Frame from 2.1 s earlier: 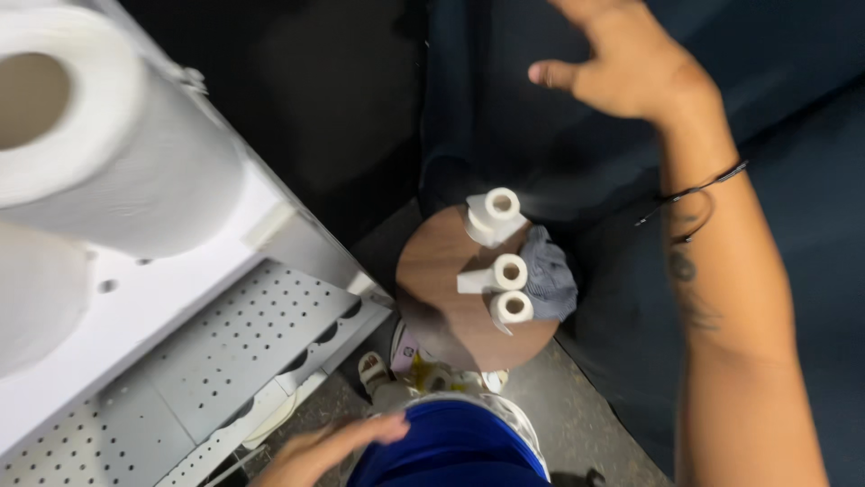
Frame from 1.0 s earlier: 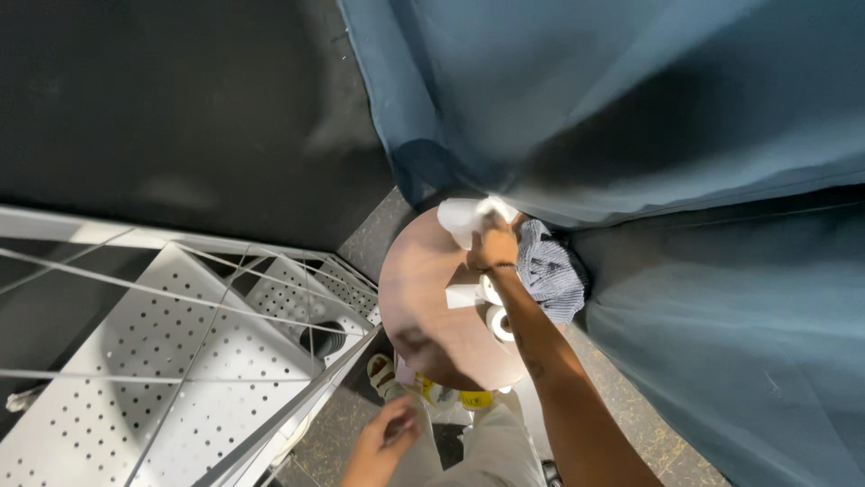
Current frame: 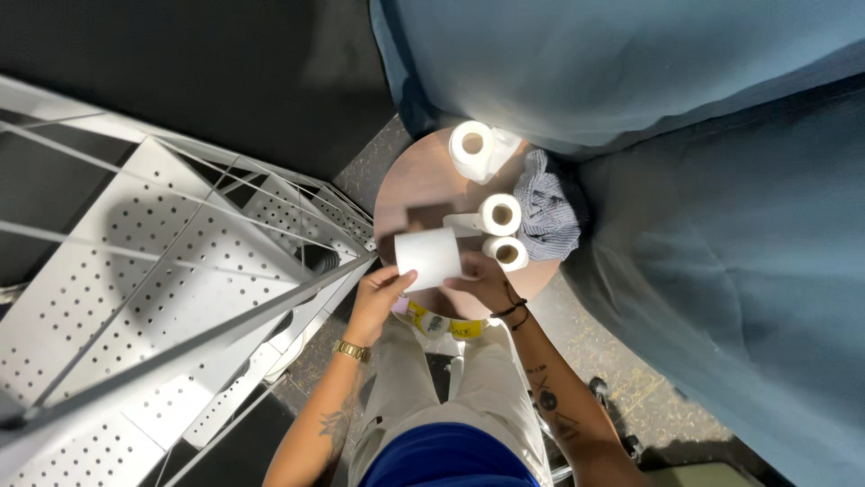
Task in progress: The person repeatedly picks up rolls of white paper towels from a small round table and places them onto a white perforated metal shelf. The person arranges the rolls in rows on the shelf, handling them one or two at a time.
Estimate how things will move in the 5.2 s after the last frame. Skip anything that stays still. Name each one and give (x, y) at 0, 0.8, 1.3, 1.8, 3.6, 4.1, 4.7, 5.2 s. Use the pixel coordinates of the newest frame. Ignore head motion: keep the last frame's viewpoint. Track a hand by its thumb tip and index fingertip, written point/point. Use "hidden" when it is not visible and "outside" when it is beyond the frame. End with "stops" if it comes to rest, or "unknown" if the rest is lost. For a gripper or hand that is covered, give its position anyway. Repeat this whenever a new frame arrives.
white paper roll: (427, 257) (425, 292) (412, 292) (358, 343) hidden hidden hidden hidden
left hand: (421, 285)/(418, 279) (411, 341)/(410, 327) (390, 357)/(365, 334) (383, 424)/(316, 413) unknown
right hand: (440, 289)/(448, 277) (452, 317)/(445, 308) (437, 338)/(434, 311) (364, 406)/(361, 381) outside (71, 484)/outside (546, 327)/(564, 300) (453, 180)/(458, 165)

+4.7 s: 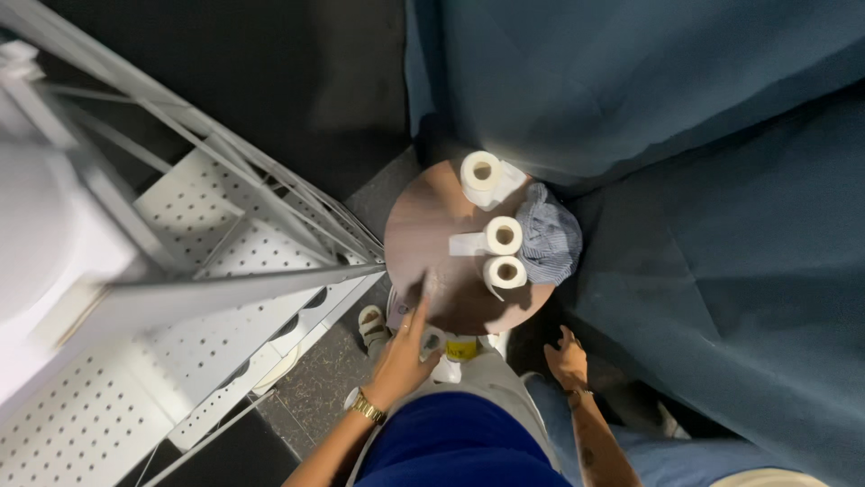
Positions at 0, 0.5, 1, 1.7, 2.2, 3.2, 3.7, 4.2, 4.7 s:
white paper roll: (481, 176) (481, 176) (473, 181) (442, 272) (455, 287) (458, 302) (446, 323) stops
left hand: (441, 359)/(431, 300) (469, 319)/(455, 275) (418, 337)/(400, 299) (427, 288)/(419, 274) (438, 345)/(421, 304) (446, 374)/(423, 317) (434, 380)/(417, 350) (445, 390)/(423, 362) (437, 380)/(419, 335)
right hand: (540, 345)/(557, 321) (462, 203)/(467, 190) (456, 189)/(450, 189) (476, 314)/(465, 296) (456, 336)/(465, 314) (442, 365)/(475, 324) (455, 384)/(470, 344) (467, 385)/(479, 350) (456, 387)/(475, 354)

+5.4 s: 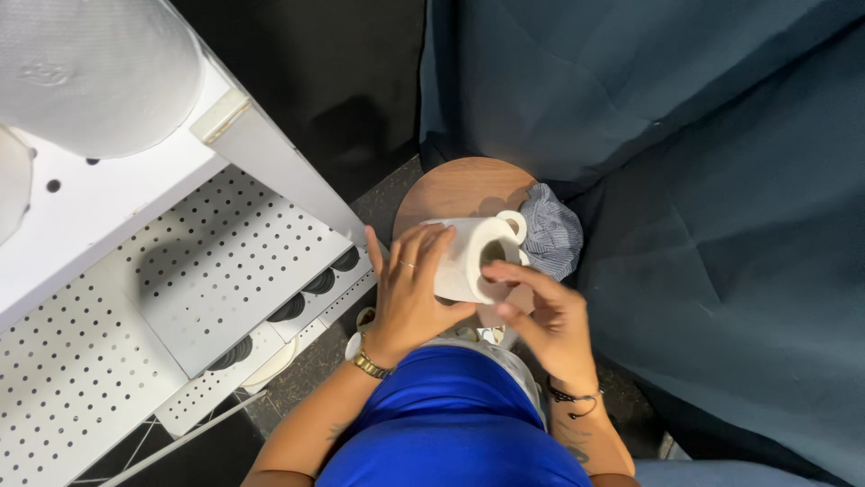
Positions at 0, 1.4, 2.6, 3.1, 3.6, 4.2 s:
white paper roll: (472, 258) hidden outside hidden hidden hidden

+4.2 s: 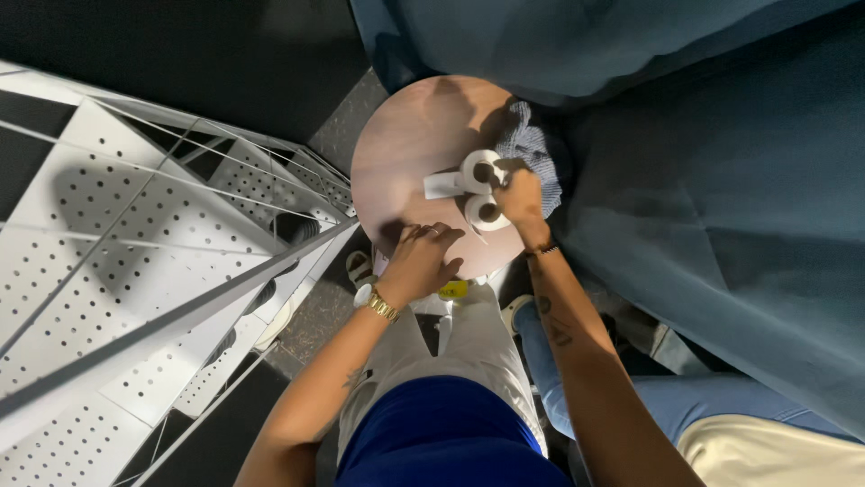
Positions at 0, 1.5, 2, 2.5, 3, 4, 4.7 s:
white paper roll: (481, 172) (437, 241) (433, 257) (428, 287) (425, 297) (413, 307) (433, 327)
left hand: (459, 268)/(463, 240) (427, 288)/(414, 271) (419, 321)/(408, 303) (402, 353)/(396, 350) (402, 362)/(392, 359) (397, 359)/(382, 357) (445, 410)/(406, 314)
right hand: (497, 184)/(502, 181) (441, 275)/(448, 252) (433, 296)/(437, 280) (434, 325)/(440, 313) (425, 337)/(435, 314) (407, 363)/(421, 334) (420, 410)/(427, 374)

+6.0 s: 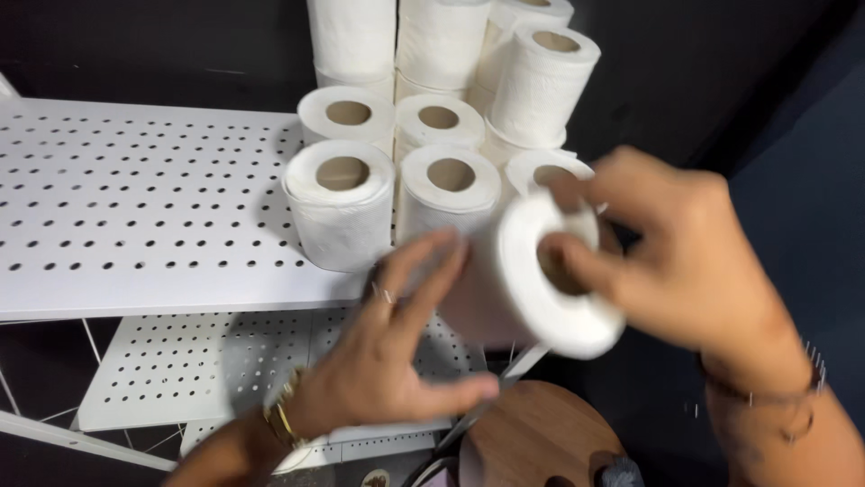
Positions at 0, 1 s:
white paper roll: (534, 275) (454, 80)
left hand: (495, 399)/(460, 253) (434, 123)/(404, 25)
right hand: (560, 249)/(572, 223) (455, 40)/(464, 39)

